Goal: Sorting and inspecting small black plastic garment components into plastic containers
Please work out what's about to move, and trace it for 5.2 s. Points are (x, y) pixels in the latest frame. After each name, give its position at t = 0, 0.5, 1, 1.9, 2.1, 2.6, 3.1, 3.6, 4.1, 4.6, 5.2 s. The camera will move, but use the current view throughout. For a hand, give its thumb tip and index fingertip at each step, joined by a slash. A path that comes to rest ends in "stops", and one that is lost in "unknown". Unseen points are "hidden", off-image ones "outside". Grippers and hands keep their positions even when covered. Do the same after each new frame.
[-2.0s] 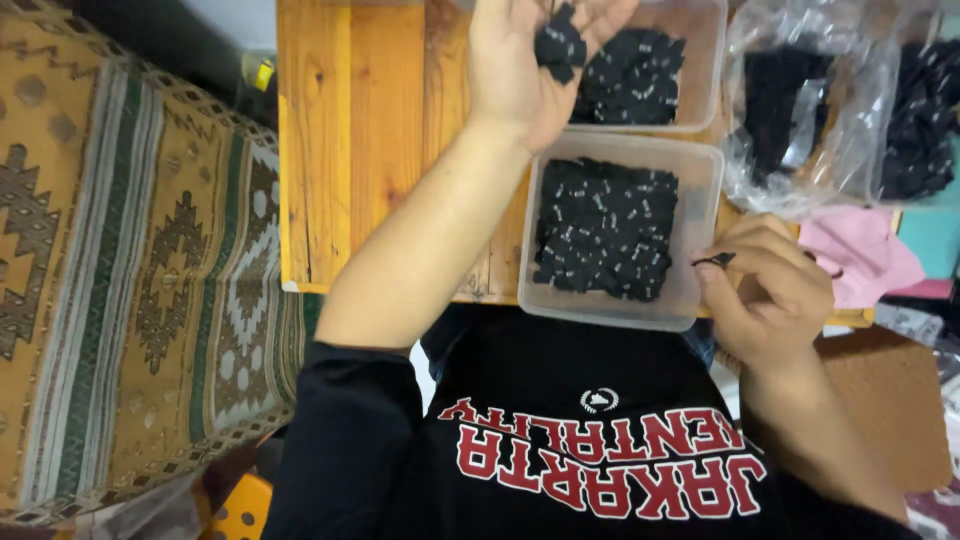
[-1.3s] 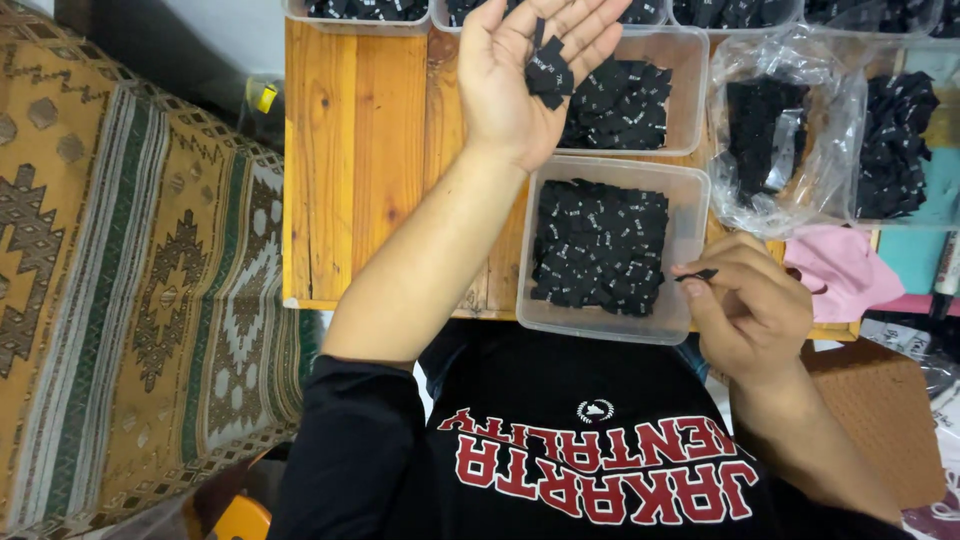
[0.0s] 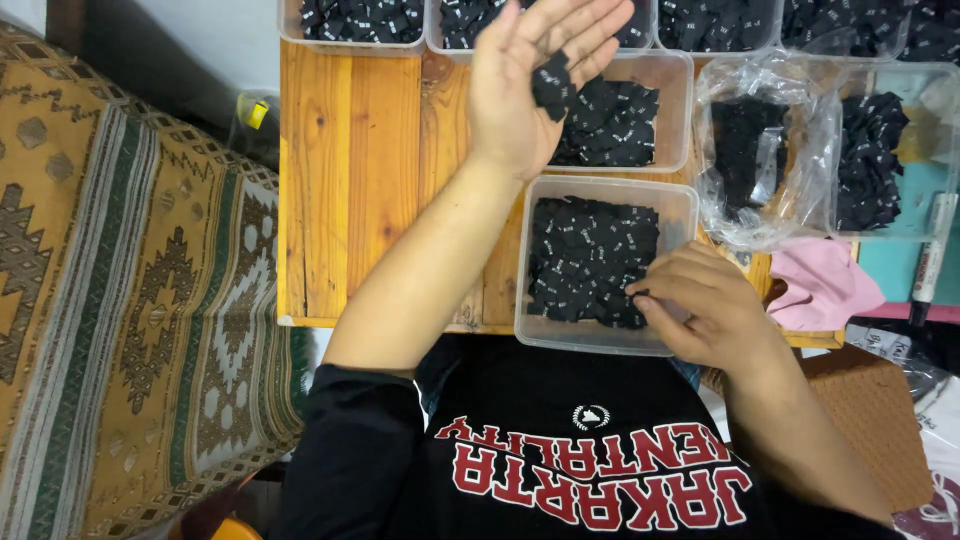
small bunch of black size labels: (636, 294) (650, 262) (613, 246) (568, 228) (557, 228) (543, 235) (537, 234) (540, 232) (539, 237) (554, 242) (563, 249)
left hand: (517, 10)/outside (632, 164)/(642, 127) (600, 233)/(606, 231) (550, 237)/(566, 220) (544, 244)/(558, 219) (541, 252)/(545, 227) (532, 244)/(539, 224) (536, 242)/(544, 222) (533, 247)/(543, 228) (550, 262)/(555, 234) (566, 273)/(561, 239)
right hand: (635, 296)/(631, 294) (648, 266)/(646, 267) (626, 265)/(631, 244) (611, 299)/(629, 309) (605, 302)/(609, 303) (621, 271)/(633, 271) (585, 310)/(595, 314) (596, 303)/(599, 307) (599, 288)/(586, 286) (595, 281)/(600, 270) (570, 268)/(589, 261)

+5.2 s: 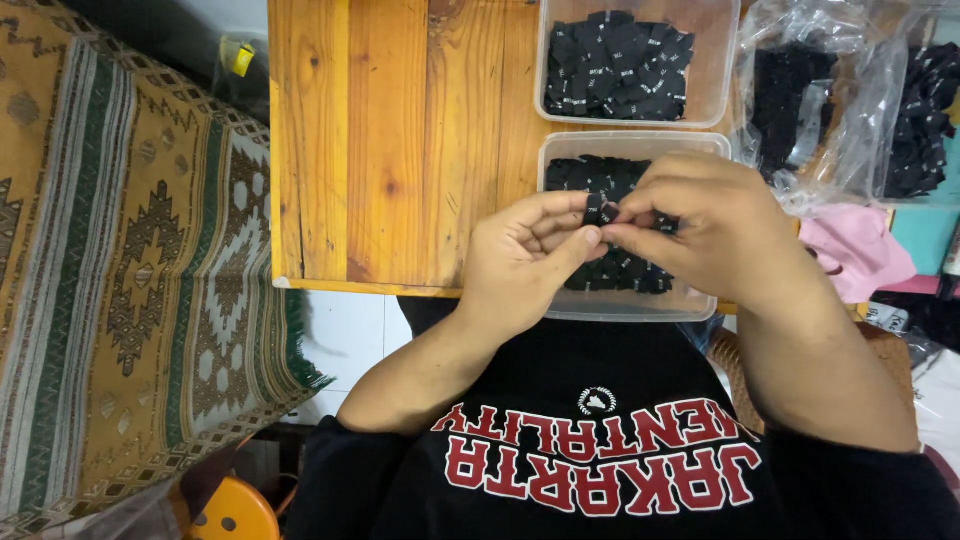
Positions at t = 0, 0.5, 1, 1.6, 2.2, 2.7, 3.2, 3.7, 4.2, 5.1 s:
small bunch of black size labels: (595, 212) (570, 202) (511, 147) (488, 142) (489, 140) (490, 141) (486, 141) (483, 153) (518, 192) (568, 221)
left hand: (597, 239)/(592, 201) (578, 211)/(587, 198) (512, 156)/(527, 136) (489, 147)/(502, 130) (491, 146)/(503, 130) (491, 146)/(501, 129) (488, 146)/(498, 129) (485, 158)/(496, 138) (525, 201)/(541, 179) (563, 232)/(589, 196)
right hand: (602, 233)/(625, 225) (627, 235)/(646, 218) (622, 267)/(615, 226) (623, 236)/(626, 228) (636, 269)/(632, 235) (595, 254)/(599, 236) (587, 251)/(584, 235) (590, 241)/(595, 240) (611, 248)/(608, 238) (731, 366)/(760, 360)

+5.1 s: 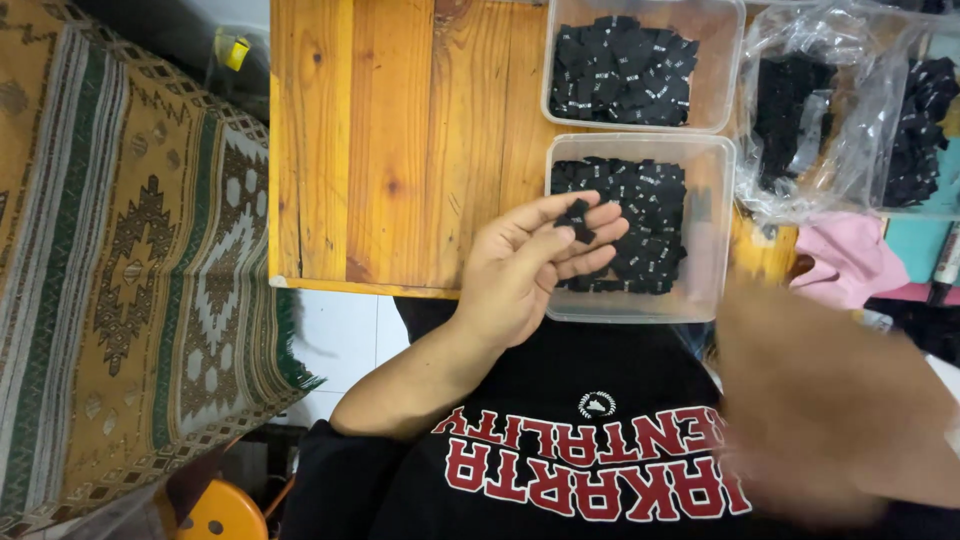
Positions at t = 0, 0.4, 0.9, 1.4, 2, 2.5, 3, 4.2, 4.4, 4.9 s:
small bunch of black size labels: (574, 220) (575, 217) (560, 205) (557, 199) (558, 202) (560, 201) (571, 208) (568, 213) (568, 213) (590, 224)
left hand: (570, 231)/(596, 196) (571, 231)/(593, 186) (549, 215)/(571, 178) (545, 212)/(569, 173) (546, 211)/(571, 175) (546, 212)/(573, 175) (557, 216)/(585, 180) (545, 216)/(581, 177) (549, 216)/(581, 179) (596, 237)/(612, 196)
right hand: (732, 366)/(761, 360) (822, 448)/(821, 455) (623, 247)/(611, 239) (613, 266)/(609, 242) (620, 248)/(631, 248) (607, 263)/(615, 265) (627, 243)/(625, 239) (611, 244)/(613, 246) (616, 234)/(627, 246) (667, 249)/(662, 255)

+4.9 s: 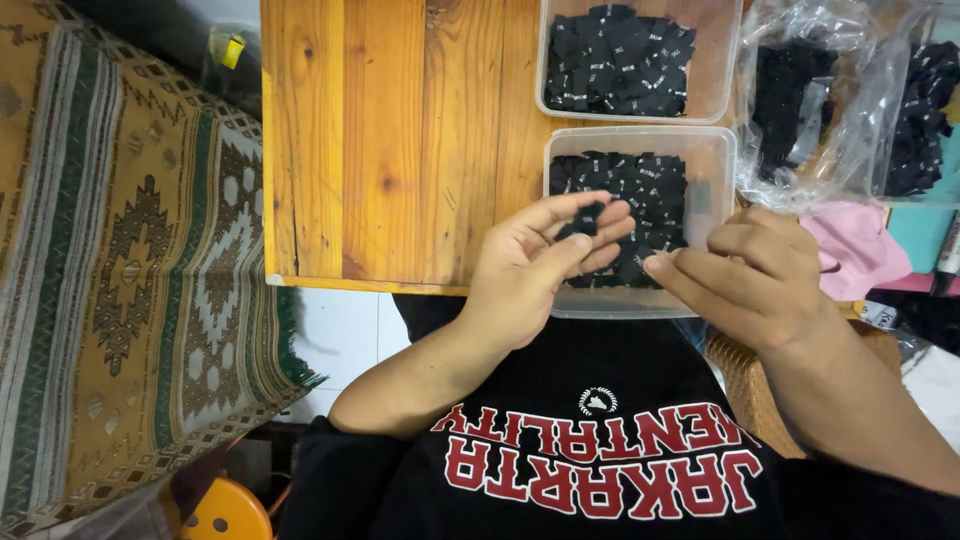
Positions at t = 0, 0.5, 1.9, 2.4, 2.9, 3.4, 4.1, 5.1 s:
small bunch of black size labels: (583, 224) (588, 242) (574, 224) (567, 220) (593, 237) (586, 223) (539, 180) (543, 184)
left hand: (590, 236)/(606, 196) (625, 268)/(622, 211) (562, 217)/(587, 194) (535, 213)/(580, 186) (557, 220)/(609, 201) (549, 215)/(597, 185) (503, 193)/(539, 148) (508, 196)/(543, 148)
right hand: (662, 248)/(656, 255) (647, 250)/(634, 247) (606, 251)/(616, 236) (635, 243)/(633, 241) (639, 242)/(643, 232) (727, 202)/(697, 176) (679, 183)/(671, 166) (632, 212)/(614, 206)

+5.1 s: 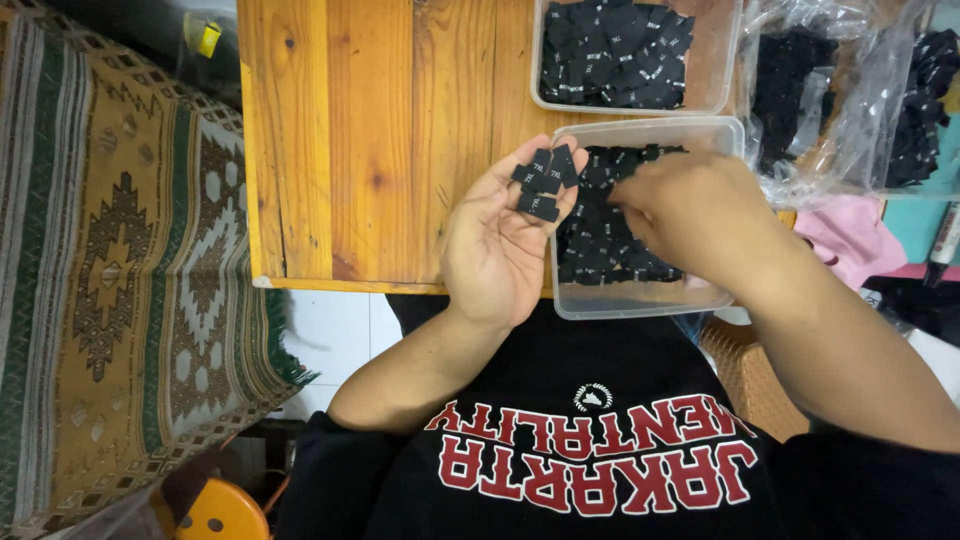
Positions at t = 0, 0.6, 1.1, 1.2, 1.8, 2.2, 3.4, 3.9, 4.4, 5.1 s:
small bunch of black size labels: (545, 180) (549, 182) (553, 186) (560, 191) (574, 197) (581, 201) (579, 204) (583, 199) (607, 215) (573, 190)
left hand: (508, 193)/(544, 142) (511, 196)/(550, 144) (516, 198)/(555, 148) (526, 201)/(563, 152) (546, 209)/(579, 159) (556, 208)/(589, 163) (543, 211)/(585, 167) (565, 209)/(589, 164) (585, 220)/(612, 175) (522, 194)/(572, 150)
right hand: (633, 207)/(614, 200) (638, 224)/(642, 203) (624, 229)/(629, 227) (633, 240)/(634, 233) (654, 255)/(649, 243) (661, 244)/(675, 250) (707, 205)/(706, 224) (676, 232)/(681, 222) (610, 251)/(627, 228) (701, 207)/(705, 188)

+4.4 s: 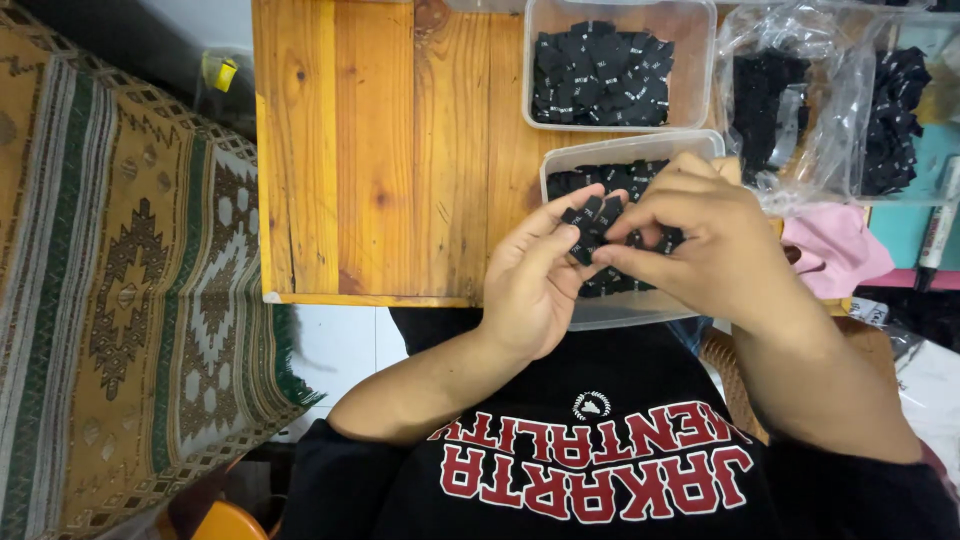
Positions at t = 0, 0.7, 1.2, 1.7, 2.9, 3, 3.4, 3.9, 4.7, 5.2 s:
small bunch of black size labels: (593, 225) (560, 203) (539, 201) (532, 202) stops
left hand: (572, 231)/(595, 188) (512, 208)/(558, 167) (491, 212)/(534, 167) (482, 214)/(528, 167) stops
right hand: (596, 258)/(611, 237) (683, 216)/(685, 199) (709, 177)/(706, 152) (659, 215)/(637, 182) (640, 264)/(590, 243) (637, 276)/(580, 254) (639, 268)/(637, 264) (621, 274)/(586, 255) (614, 264)/(576, 224) (602, 259)/(584, 238)

